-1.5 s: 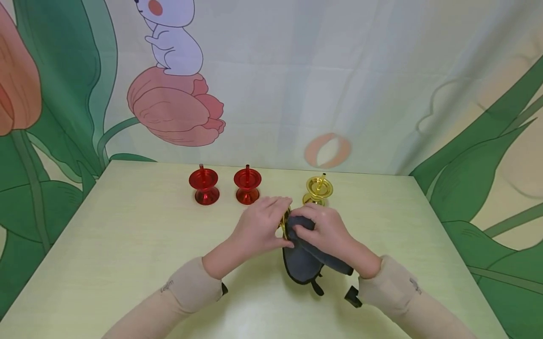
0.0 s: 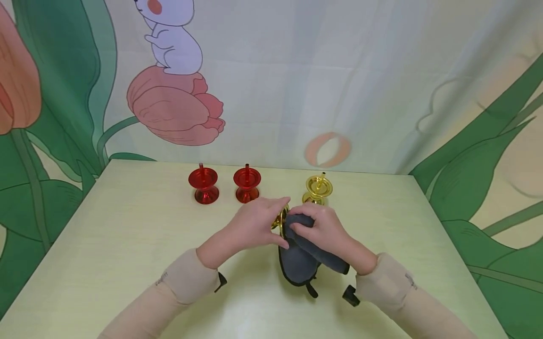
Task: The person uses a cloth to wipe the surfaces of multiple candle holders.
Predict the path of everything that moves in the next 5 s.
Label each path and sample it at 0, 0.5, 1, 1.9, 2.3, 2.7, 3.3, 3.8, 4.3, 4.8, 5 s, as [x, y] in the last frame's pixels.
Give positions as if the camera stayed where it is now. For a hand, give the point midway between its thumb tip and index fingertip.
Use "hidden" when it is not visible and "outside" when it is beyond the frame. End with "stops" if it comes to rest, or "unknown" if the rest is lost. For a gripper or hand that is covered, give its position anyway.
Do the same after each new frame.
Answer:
gold candle holder: [278, 221] [280, 220] [277, 223] [276, 225] [272, 222] [266, 218] [276, 222] [271, 217] [273, 219] [276, 230] [275, 227]
dark gray cloth: [305, 252] [307, 251] [304, 251] [303, 250] [306, 244] [312, 237] [307, 247] [299, 246] [301, 253] [309, 249] [307, 248]
left hand: [289, 219] [290, 218] [290, 219] [289, 219] [281, 218] [274, 213] [285, 216] [281, 211] [282, 215] [286, 223] [285, 220]
right hand: [289, 215] [291, 214] [290, 213] [289, 212] [294, 205] [306, 198] [293, 207] [286, 216] [283, 214] [289, 212] [290, 213]

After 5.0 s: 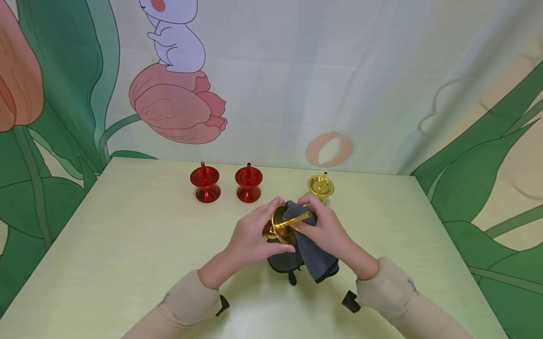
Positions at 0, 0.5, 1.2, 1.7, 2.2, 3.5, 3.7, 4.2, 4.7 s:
gold candle holder: [277, 227] [276, 227] [278, 237] [281, 230] [281, 237] [279, 227] stops

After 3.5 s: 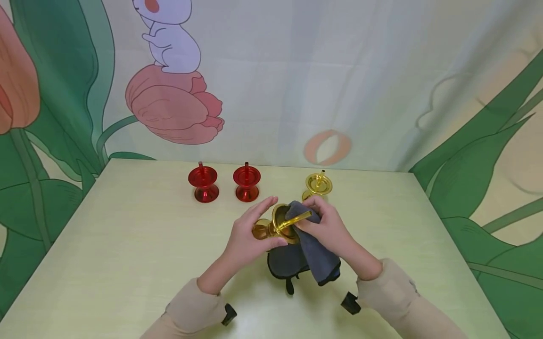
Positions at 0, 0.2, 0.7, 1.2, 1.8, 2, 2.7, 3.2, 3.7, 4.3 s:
gold candle holder: [277, 226] [278, 222] [276, 224] [277, 222] [276, 227] [278, 232] [267, 217] [265, 211] [269, 216] [275, 221]
dark gray cloth: [310, 250] [308, 246] [308, 251] [310, 244] [311, 247] [311, 242] [297, 229] [291, 237] [294, 235] [297, 236]
left hand: [282, 216] [280, 214] [287, 219] [282, 213] [286, 220] [285, 220] [268, 205] [264, 199] [268, 203] [271, 201]

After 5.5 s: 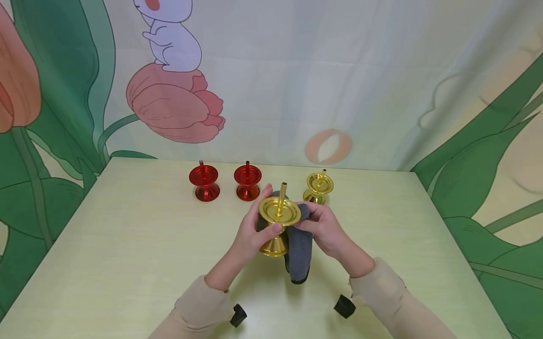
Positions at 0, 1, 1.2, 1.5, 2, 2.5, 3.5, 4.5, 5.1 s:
gold candle holder: [278, 221] [282, 217] [280, 214] [282, 215] [284, 220] [291, 215] [302, 231] [288, 189] [287, 189]
dark gray cloth: [298, 238] [301, 235] [300, 235] [300, 237] [300, 239] [307, 235] [319, 245] [348, 247] [351, 249]
left hand: [277, 201] [274, 200] [278, 201] [280, 200] [287, 204] [285, 200] [303, 216] [288, 180] [287, 180]
right hand: [290, 213] [296, 210] [294, 210] [297, 212] [295, 212] [304, 210] [313, 220] [351, 224] [356, 226]

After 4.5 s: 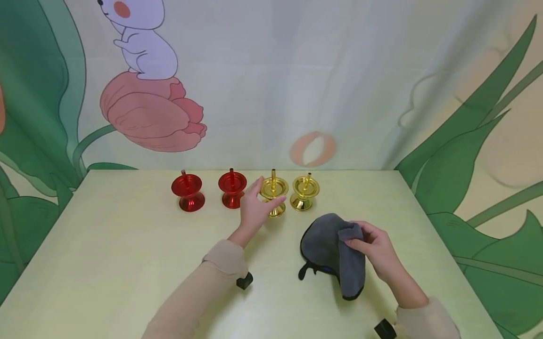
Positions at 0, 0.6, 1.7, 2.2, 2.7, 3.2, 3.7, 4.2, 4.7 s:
gold candle holder: [305, 192] [305, 192] [305, 192] [305, 192] [305, 192] [307, 192] [305, 206] [303, 215] [305, 225]
dark gray cloth: [335, 250] [339, 251] [341, 249] [357, 239] [359, 241] [359, 243] [356, 238] [346, 224] [330, 228]
left hand: [274, 184] [273, 185] [293, 175] [303, 182] unknown
right hand: [338, 227] [343, 229] [344, 225] [362, 217] [364, 219] [365, 221] [362, 216] [353, 203] [325, 205]

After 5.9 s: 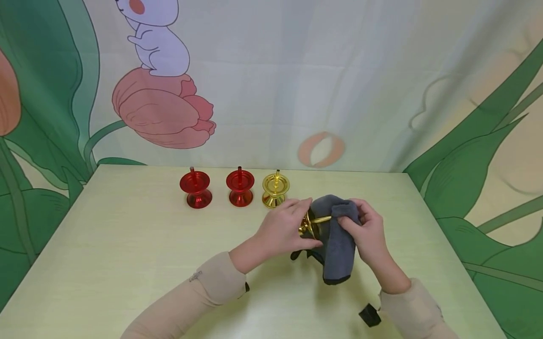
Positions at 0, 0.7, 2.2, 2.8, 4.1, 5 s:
gold candle holder: [306, 224] [303, 227] [304, 235] [300, 229] [288, 225] [284, 234]
dark gray cloth: [334, 237] [327, 226] [329, 257] [324, 256] [317, 249] [314, 252]
left hand: [313, 218] [310, 220] [312, 222] [309, 226] [300, 221] [295, 227]
right hand: [335, 207] [319, 214] [311, 223] [309, 224] [300, 225] [299, 231]

